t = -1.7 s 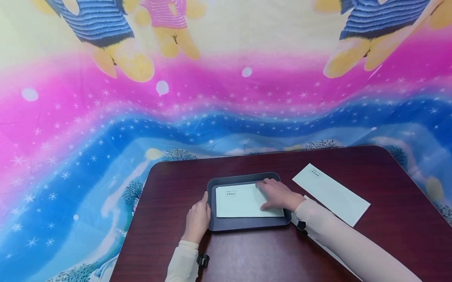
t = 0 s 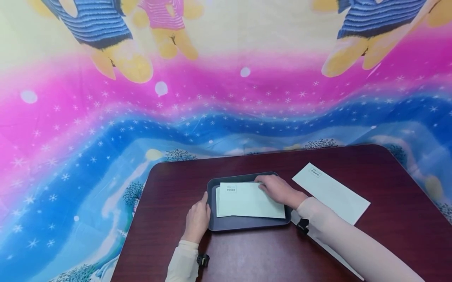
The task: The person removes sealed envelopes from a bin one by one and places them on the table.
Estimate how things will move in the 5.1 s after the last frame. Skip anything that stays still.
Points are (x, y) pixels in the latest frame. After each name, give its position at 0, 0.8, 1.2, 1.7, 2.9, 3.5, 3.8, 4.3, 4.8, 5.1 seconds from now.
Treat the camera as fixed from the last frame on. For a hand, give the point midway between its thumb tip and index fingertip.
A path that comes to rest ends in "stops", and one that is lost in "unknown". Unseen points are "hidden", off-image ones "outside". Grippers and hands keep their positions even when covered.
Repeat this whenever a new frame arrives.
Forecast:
pale green envelope: (252, 200) (263, 182) (275, 168) (290, 162) (307, 173) (309, 175) stops
right hand: (258, 185) (274, 166) (291, 155) (308, 150) (324, 162) (322, 166) (320, 167) (310, 167) (287, 169) (273, 175)

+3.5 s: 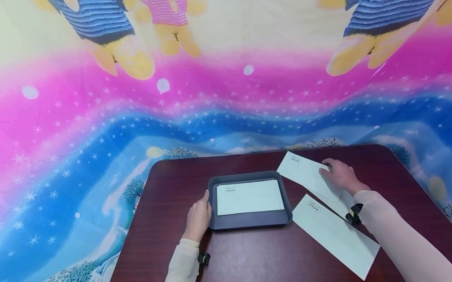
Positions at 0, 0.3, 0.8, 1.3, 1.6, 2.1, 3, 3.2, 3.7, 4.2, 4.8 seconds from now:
right hand: (324, 165) (322, 166) (312, 166) (289, 168) (275, 174) (261, 182) (255, 194) stops

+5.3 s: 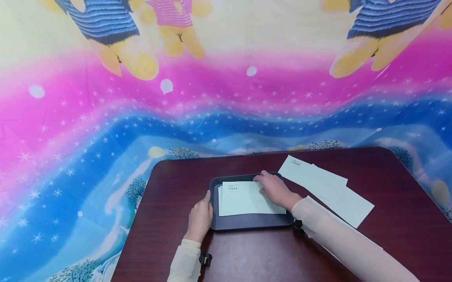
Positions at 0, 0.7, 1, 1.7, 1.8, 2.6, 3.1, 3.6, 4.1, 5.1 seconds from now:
pale green envelope: (254, 198) (254, 196) (254, 195) (257, 192) (258, 192) (267, 196) (272, 202) (275, 222) (276, 239) (277, 258)
right hand: (259, 186) (260, 184) (259, 182) (262, 179) (263, 178) (273, 182) (279, 190) (281, 207) (283, 225) (282, 246)

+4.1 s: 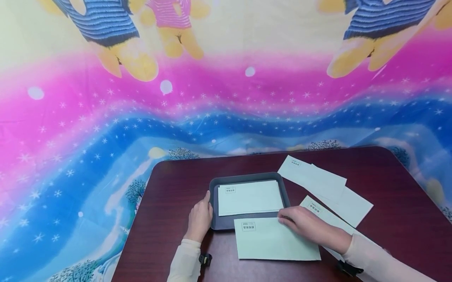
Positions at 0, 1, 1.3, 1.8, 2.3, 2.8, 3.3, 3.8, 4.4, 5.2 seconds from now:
pale green envelope: (276, 238) (277, 257) (278, 260) stops
right hand: (283, 224) (282, 245) (281, 246) (279, 246) (275, 236) (271, 217) (269, 206) (266, 198) (262, 192) (260, 191)

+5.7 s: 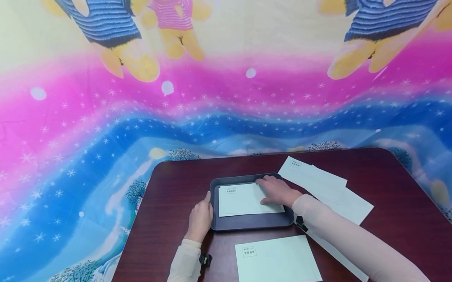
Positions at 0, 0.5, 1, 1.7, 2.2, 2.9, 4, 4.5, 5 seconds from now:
pale green envelope: (251, 199) (253, 198) (252, 197) (253, 196) (254, 192) (255, 193) (256, 196) (259, 200) (260, 205)
right hand: (260, 193) (260, 193) (260, 191) (261, 182) (262, 178) (262, 178) (264, 181) (267, 184) (270, 189)

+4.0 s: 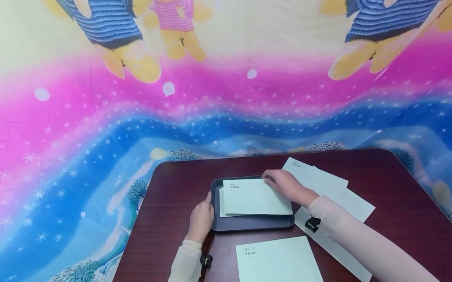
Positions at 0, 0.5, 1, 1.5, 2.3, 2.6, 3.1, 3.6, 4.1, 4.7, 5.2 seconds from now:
pale green envelope: (257, 197) (259, 201) (261, 206) (262, 212) (261, 235) (260, 241) (259, 257) (256, 272) stops
right hand: (265, 181) (268, 185) (270, 190) (271, 196) (269, 214) (268, 223) (265, 238) (262, 251) (263, 255) (260, 256) (255, 245)

